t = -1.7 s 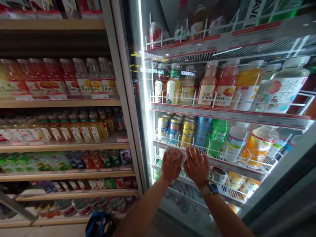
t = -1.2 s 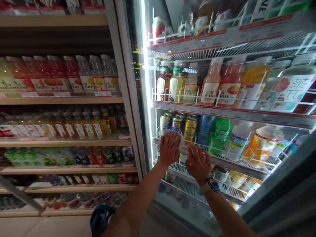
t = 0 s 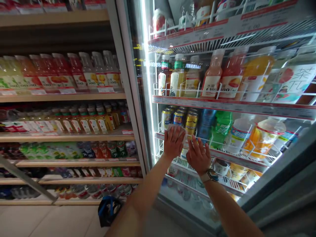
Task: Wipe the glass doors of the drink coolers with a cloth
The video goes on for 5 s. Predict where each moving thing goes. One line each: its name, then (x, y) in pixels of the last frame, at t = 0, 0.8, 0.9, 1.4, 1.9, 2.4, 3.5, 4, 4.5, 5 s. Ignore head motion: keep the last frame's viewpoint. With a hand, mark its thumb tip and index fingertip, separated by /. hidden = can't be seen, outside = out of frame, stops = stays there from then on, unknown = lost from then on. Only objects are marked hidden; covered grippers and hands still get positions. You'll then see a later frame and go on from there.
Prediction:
white cleaning cloth: (175, 135) (172, 128) (171, 122) (170, 157) (153, 122) (153, 146) (159, 130) (176, 135) (178, 131) (193, 141)
left hand: (182, 143)/(184, 132) (180, 136)/(178, 124) (179, 131)/(176, 119) (176, 163)/(175, 156) (159, 123)/(152, 112) (160, 150)/(154, 142) (167, 136)/(165, 126) (183, 144)/(185, 134) (182, 139)/(186, 129) (198, 150)/(206, 141)
right hand: (188, 150)/(188, 139) (189, 150)/(187, 138) (189, 150)/(187, 138) (188, 150)/(188, 138) (187, 149)/(185, 139) (188, 150)/(187, 139) (188, 150)/(187, 138) (188, 149)/(187, 138) (188, 149)/(187, 137) (219, 149)/(225, 137)

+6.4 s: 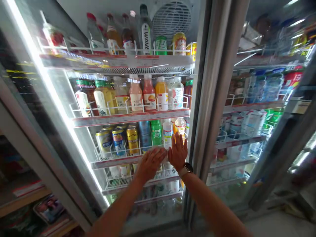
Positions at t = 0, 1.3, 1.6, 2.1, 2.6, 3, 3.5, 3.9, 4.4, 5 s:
white cleaning cloth: (155, 156) (173, 129) (173, 130) (173, 131) (178, 169) (188, 125) (174, 173) (151, 130) (129, 174) (85, 129)
left hand: (156, 161)/(166, 153) (180, 138)/(186, 125) (180, 150)/(183, 138) (135, 145)/(134, 135) (137, 148)/(135, 138) (137, 148)/(134, 138) (137, 148)/(135, 138) (137, 152)/(134, 141) (87, 161)/(74, 151) (88, 164)/(75, 153)
right hand: (170, 146)/(173, 136) (185, 143)/(190, 132) (184, 155)/(187, 142) (161, 136)/(172, 123) (174, 169)/(182, 161) (183, 127)/(191, 114) (168, 175)/(168, 167) (144, 139)/(140, 127) (125, 183)/(114, 179) (84, 140)/(70, 127)

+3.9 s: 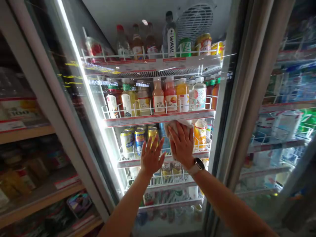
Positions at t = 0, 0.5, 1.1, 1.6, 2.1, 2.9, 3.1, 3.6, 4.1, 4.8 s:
white cleaning cloth: (179, 130) (154, 174) (120, 129) (133, 174) (125, 138) (130, 165) (127, 132) (129, 167) (116, 135) (134, 179)
left hand: (164, 153)/(163, 141) (118, 159)/(109, 149) (119, 162)/(109, 151) (121, 169)/(111, 155) (116, 166)/(111, 155) (115, 165)/(108, 154) (116, 165)/(110, 154) (119, 164)/(117, 150) (117, 166)/(115, 151) (115, 165)/(109, 154)
right hand: (171, 139)/(168, 127) (150, 183)/(141, 179) (119, 139)/(109, 127) (130, 183)/(121, 177) (123, 149)/(115, 137) (130, 173)/(118, 169) (126, 145)/(117, 133) (130, 177)/(120, 169) (111, 147)/(107, 133) (137, 187)/(125, 182)

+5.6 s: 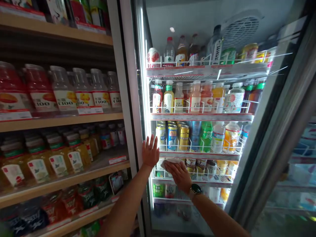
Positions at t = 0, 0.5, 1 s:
white cleaning cloth: (171, 163) (166, 126) (162, 157)
left hand: (158, 149)/(156, 139) (158, 149)/(155, 139) (153, 152)/(148, 140)
right hand: (173, 173)/(165, 166) (167, 133)/(160, 124) (163, 165)/(153, 161)

